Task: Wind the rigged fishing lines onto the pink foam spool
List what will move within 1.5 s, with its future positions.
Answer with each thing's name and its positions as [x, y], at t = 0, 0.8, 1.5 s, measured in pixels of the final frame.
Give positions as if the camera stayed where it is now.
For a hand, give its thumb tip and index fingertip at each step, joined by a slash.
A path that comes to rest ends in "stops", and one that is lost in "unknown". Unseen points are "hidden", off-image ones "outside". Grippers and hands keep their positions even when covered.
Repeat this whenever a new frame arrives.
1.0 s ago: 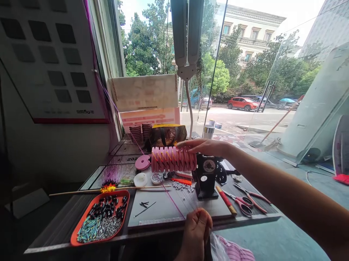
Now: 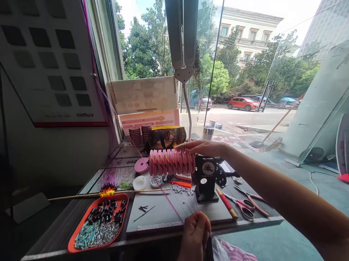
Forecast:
right hand: [188, 153]/[177, 149] [189, 156]/[176, 151] [234, 157]/[232, 160]

